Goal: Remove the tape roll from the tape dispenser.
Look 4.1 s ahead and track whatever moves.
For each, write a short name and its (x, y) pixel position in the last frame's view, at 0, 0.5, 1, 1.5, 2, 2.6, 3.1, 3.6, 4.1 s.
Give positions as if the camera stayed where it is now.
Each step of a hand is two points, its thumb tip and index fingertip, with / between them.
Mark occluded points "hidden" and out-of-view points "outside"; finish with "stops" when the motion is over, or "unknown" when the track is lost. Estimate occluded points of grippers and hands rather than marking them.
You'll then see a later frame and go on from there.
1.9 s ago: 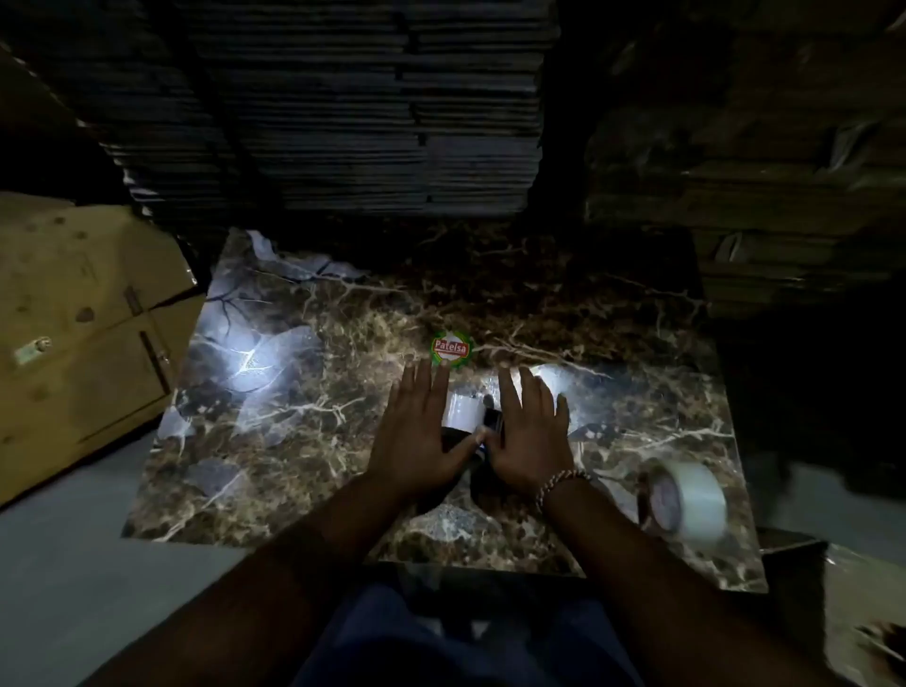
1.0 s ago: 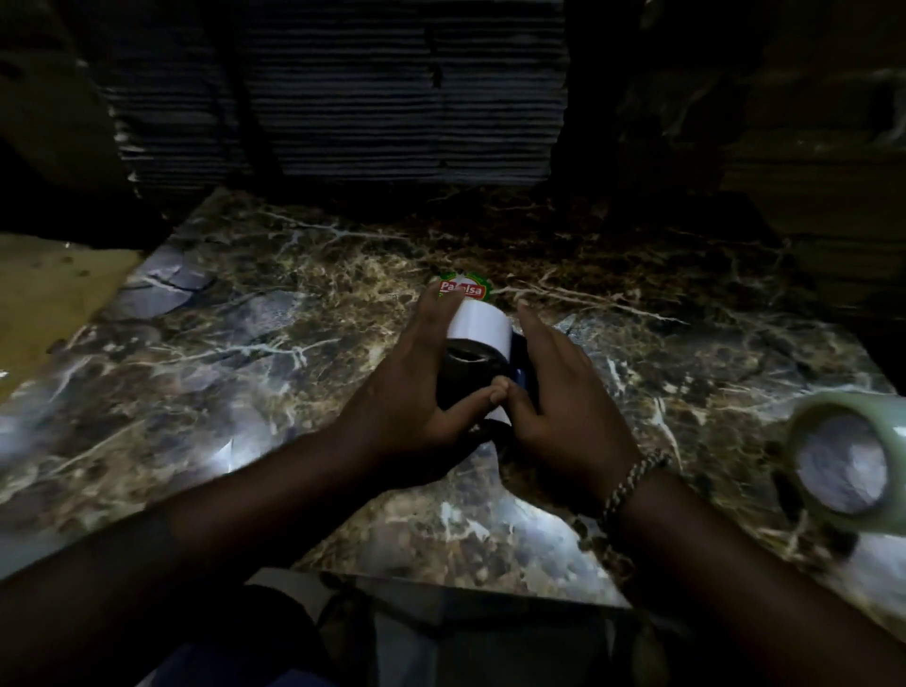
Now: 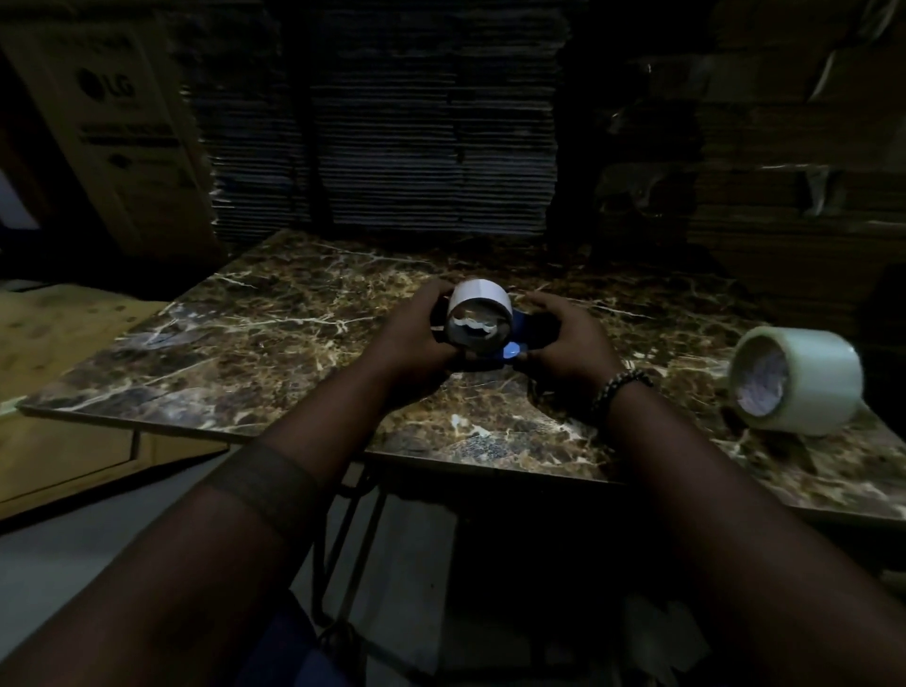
blue tape dispenser with grey hub: (493, 343) (492, 346) (494, 345) (495, 357) (504, 373) (510, 375) (509, 376) (497, 356) (491, 350)
nearly empty white tape roll: (478, 314) (478, 314) (478, 316) (492, 327) (507, 333) (507, 333) (506, 333) (487, 324) (480, 320)
left hand: (486, 358)/(463, 296) (442, 368)/(453, 296) (435, 358)/(452, 320) (439, 362)/(453, 345) (461, 369)/(473, 354) (499, 382)/(495, 297) (489, 378)/(493, 299) (463, 361)/(462, 290) (440, 335)/(449, 300)
right hand: (512, 363)/(532, 299) (539, 367)/(542, 291) (557, 371)/(554, 318) (550, 348)/(554, 331) (526, 354)/(516, 314) (524, 363)/(519, 293) (512, 364)/(513, 296) (514, 358)/(517, 299) (524, 321)/(518, 310)

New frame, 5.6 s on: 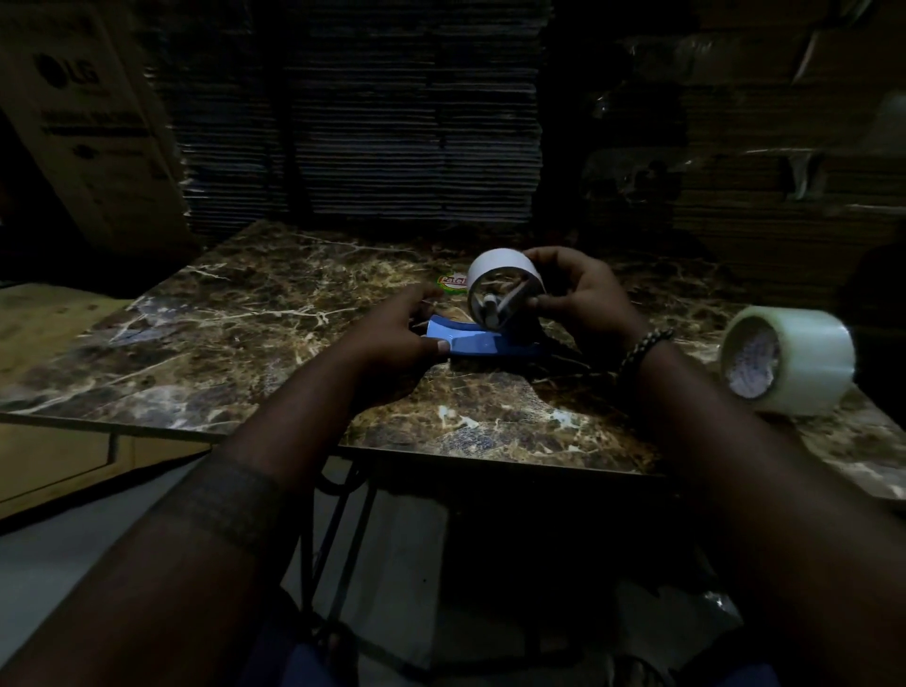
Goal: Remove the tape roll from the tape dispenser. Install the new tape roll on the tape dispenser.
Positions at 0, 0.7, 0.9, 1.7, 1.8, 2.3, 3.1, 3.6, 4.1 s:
nearly empty white tape roll: (504, 288) (501, 285) (502, 283) (498, 288) (497, 289) (508, 289) (549, 287) (614, 269) (611, 282)
left hand: (446, 351)/(446, 293) (456, 346)/(452, 322) (453, 337)/(454, 331) (472, 321)/(477, 274) (469, 314)/(476, 271) (471, 312)/(484, 272) (463, 312)/(469, 272) (595, 306)/(607, 222) (591, 313)/(585, 275)
right hand: (524, 307)/(525, 265) (542, 345)/(530, 311) (538, 321)/(537, 308) (518, 312)/(520, 240) (503, 316)/(509, 241) (508, 321)/(511, 252) (545, 319)/(550, 251) (572, 282)/(604, 236) (586, 287)/(631, 239)

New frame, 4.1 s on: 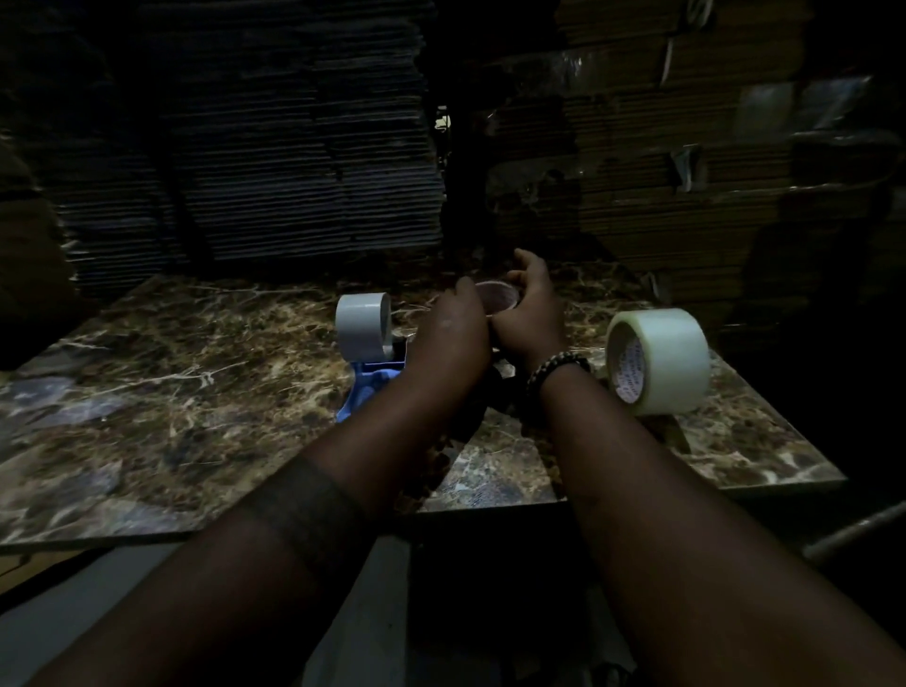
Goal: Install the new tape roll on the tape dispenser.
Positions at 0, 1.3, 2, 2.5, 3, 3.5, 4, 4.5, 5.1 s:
blue tape dispenser with grey hub: (367, 361) (367, 361) (367, 361) (367, 361) (367, 361) (367, 361) (334, 371) (337, 373) (322, 384)
full clear tape roll: (657, 361) (657, 361) (647, 355) (586, 304) (435, 274) (428, 303) (412, 325) (411, 321) (415, 331)
left hand: (483, 335)/(473, 297) (648, 298)/(588, 278) (658, 320)/(628, 309) (600, 278)/(572, 263) (424, 254)/(409, 209) (325, 268)/(364, 261) (342, 299)/(364, 279) (345, 309)/(361, 294) (351, 339)/(351, 295)
right hand: (473, 309)/(512, 255) (664, 252)/(682, 203) (672, 301)/(646, 310) (619, 251)/(594, 245) (441, 245)/(425, 226) (420, 292)/(421, 255) (402, 320)/(408, 279) (403, 321)/(414, 274) (407, 342)/(417, 285)

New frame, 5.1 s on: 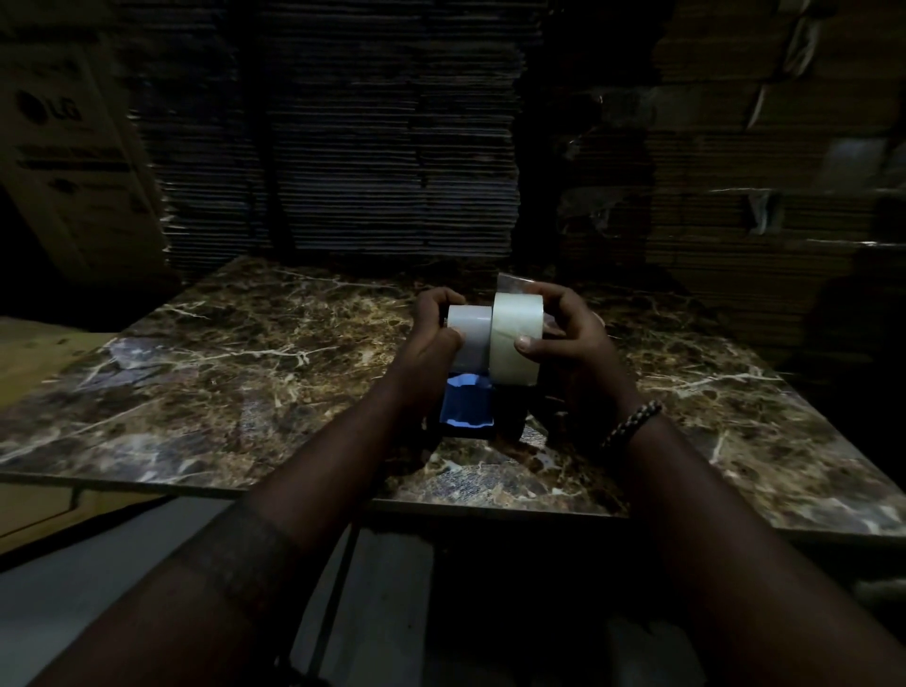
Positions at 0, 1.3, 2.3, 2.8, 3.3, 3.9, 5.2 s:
blue tape dispenser with grey hub: (469, 375) (472, 411) (442, 401) (450, 395) (454, 394) (452, 400) (458, 394)
full clear tape roll: (517, 339) (482, 347) (459, 342) (449, 340) (440, 342) (432, 352) (426, 352)
left hand: (461, 338)/(466, 297) (493, 319)/(470, 288) (446, 315)/(454, 297) (424, 357)/(441, 299) (415, 365)/(424, 310) (421, 368)/(411, 333) (407, 376)/(395, 335)
right hand: (517, 347)/(523, 295) (483, 358)/(493, 304) (469, 370)/(487, 298) (517, 313)/(516, 300) (473, 320)/(470, 303) (475, 323)/(480, 308) (529, 375)/(530, 380)

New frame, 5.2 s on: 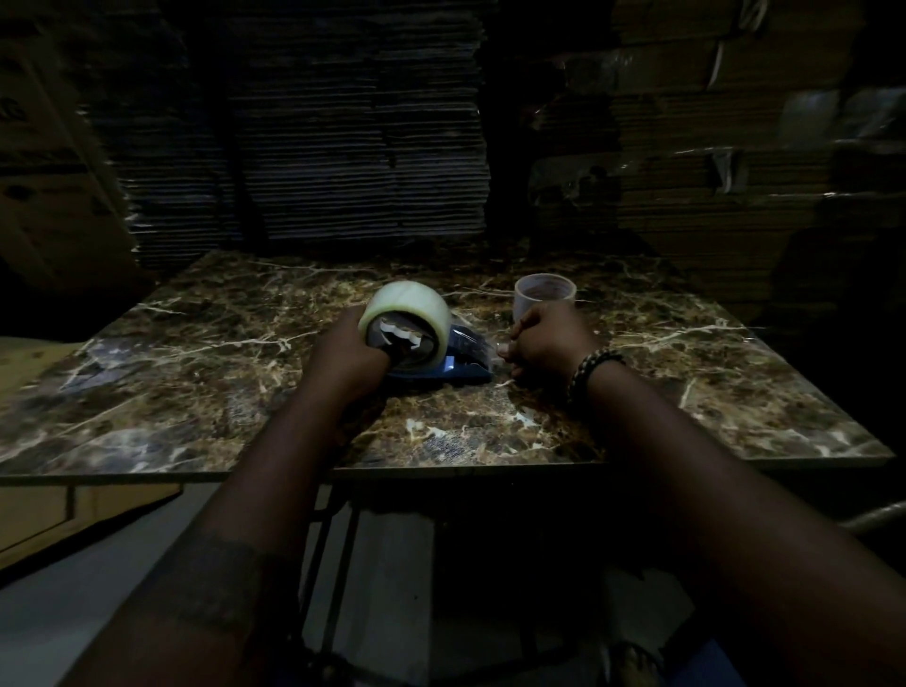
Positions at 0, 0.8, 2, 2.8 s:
blue tape dispenser with grey hub: (439, 365) (416, 364) (427, 350) (446, 340)
full clear tape roll: (405, 327) (379, 327) (391, 321) (418, 308)
left hand: (388, 352)/(374, 314) (370, 354)/(357, 322) (382, 352)/(362, 332) (422, 358)/(393, 316)
right hand: (507, 342)/(507, 346) (468, 349)/(477, 336) (476, 355)/(478, 316) (486, 344)/(477, 326)

